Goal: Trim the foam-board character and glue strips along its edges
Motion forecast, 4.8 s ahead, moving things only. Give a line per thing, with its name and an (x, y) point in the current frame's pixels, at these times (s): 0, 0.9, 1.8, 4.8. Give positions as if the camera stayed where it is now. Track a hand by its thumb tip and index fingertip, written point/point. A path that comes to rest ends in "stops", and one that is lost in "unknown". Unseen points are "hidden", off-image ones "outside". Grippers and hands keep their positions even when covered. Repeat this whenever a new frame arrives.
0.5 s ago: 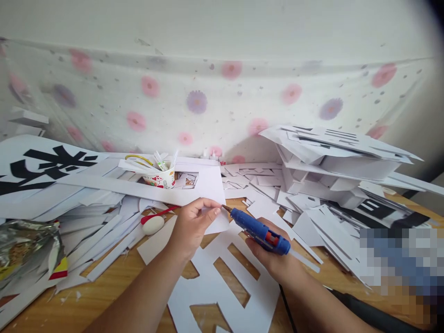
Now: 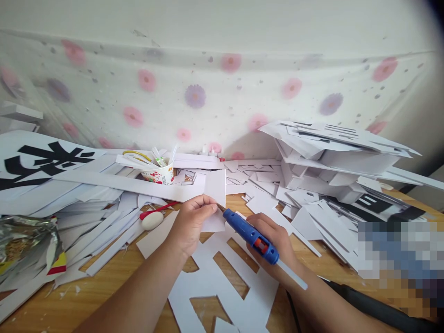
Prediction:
blue hot glue gun: (250, 235) (250, 224) (257, 220) (267, 213)
left hand: (218, 207)/(215, 208) (219, 208)/(214, 205) (218, 205)/(217, 206) (217, 199)/(214, 183)
right hand: (251, 243)/(245, 238) (242, 238)/(245, 236) (244, 236)/(246, 234) (253, 226)/(256, 229)

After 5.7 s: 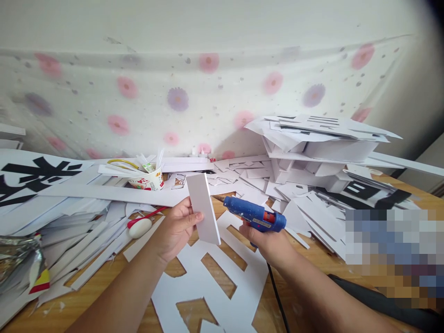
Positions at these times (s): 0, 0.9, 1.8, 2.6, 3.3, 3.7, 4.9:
blue hot glue gun: (254, 214) (258, 205) (262, 204) (258, 202) (240, 227) (237, 230) (243, 226)
short white foam-board strip: (203, 209) (200, 204) (200, 204) (200, 203) (206, 214) (200, 209) (195, 205)
left hand: (205, 212)/(206, 202) (202, 207)/(203, 194) (201, 206)/(203, 194) (202, 207)/(203, 195) (208, 211)/(208, 211) (205, 208)/(201, 210) (197, 202)/(193, 202)
right hand: (239, 227)/(247, 230) (245, 224)/(247, 224) (246, 218)/(250, 218) (243, 216)/(245, 217) (233, 232)/(231, 232) (234, 236)/(230, 234) (236, 230)/(235, 234)

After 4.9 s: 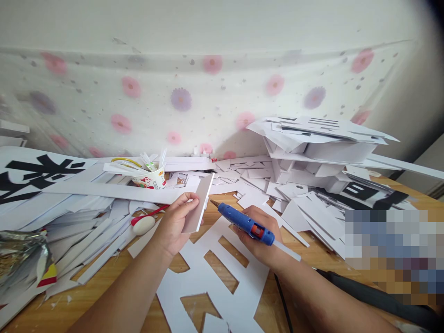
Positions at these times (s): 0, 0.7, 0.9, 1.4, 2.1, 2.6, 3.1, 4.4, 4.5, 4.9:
blue hot glue gun: (246, 223) (269, 197) (295, 183) (287, 183) (311, 177) (308, 177) (304, 177) (285, 183) stops
short white foam-board strip: (199, 203) (196, 200) (186, 198) (187, 197) (185, 194) (211, 224) (210, 224) (215, 215) stops
left hand: (201, 200)/(197, 200) (198, 196)/(197, 190) (191, 191)/(191, 192) (192, 193)/(189, 199) (188, 198)/(194, 186) (210, 233)/(213, 208) (204, 229)/(205, 223) (209, 221)/(210, 217) stops
right hand: (238, 227)/(238, 231) (252, 207)/(258, 211) (282, 186)/(282, 195) (278, 187)/(276, 196) (303, 184)/(298, 190) (299, 184)/(297, 191) (292, 185)/(293, 190) (272, 191)/(272, 192) stops

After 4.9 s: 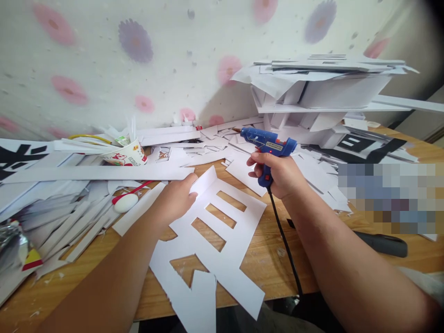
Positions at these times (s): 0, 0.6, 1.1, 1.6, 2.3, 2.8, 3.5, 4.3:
blue hot glue gun: (268, 142) (266, 145) (265, 145) (264, 144) (263, 144) (262, 144) (261, 145) (227, 165)
left hand: (193, 194)/(194, 189) (194, 194)/(195, 188) (193, 194)/(194, 189) (192, 193)/(193, 190) (193, 195)/(193, 192) (193, 195)/(193, 193) (193, 194)/(198, 183) (194, 195)/(202, 181)
right hand: (252, 154)/(255, 155) (249, 157)/(253, 156) (248, 157)/(252, 158) (248, 156)/(251, 157) (248, 158)/(250, 157) (247, 158)/(249, 158) (246, 159)/(248, 159) (218, 172)/(215, 165)

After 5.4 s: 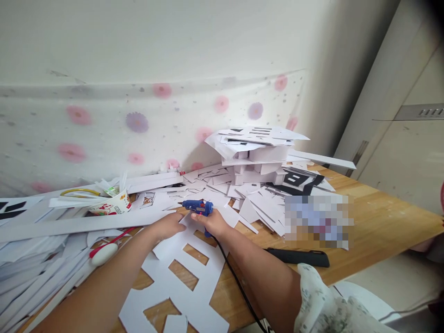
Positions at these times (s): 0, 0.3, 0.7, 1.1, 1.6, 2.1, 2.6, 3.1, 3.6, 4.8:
left hand: (185, 227)/(190, 227) (184, 228)/(198, 218) (186, 225)/(196, 217) (187, 225)/(198, 218) (188, 225)/(195, 221) (187, 224)/(198, 219) (188, 225)/(200, 215) (167, 248)/(171, 248) (169, 248)/(167, 250) unknown

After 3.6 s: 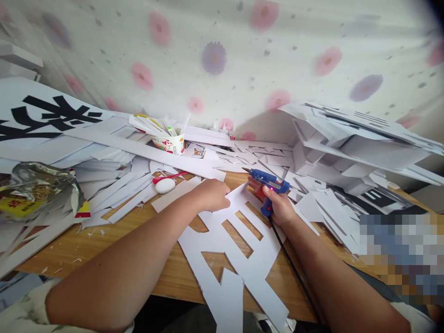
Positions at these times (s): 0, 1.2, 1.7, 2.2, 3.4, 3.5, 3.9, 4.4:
blue hot glue gun: (269, 182) (265, 179) (265, 178) (276, 176) (299, 184) (299, 184) (307, 187) (306, 190)
short white foam-board strip: (231, 202) hidden (227, 193) hidden (252, 183) (252, 183) (254, 185) (254, 187)
right hand: (264, 187)/(256, 182) (260, 185)/(253, 179) (262, 184)/(253, 176) (272, 182)/(264, 179) (281, 187)/(279, 190) (282, 187)/(280, 191) (288, 188)/(288, 196) (286, 191)/(288, 198)

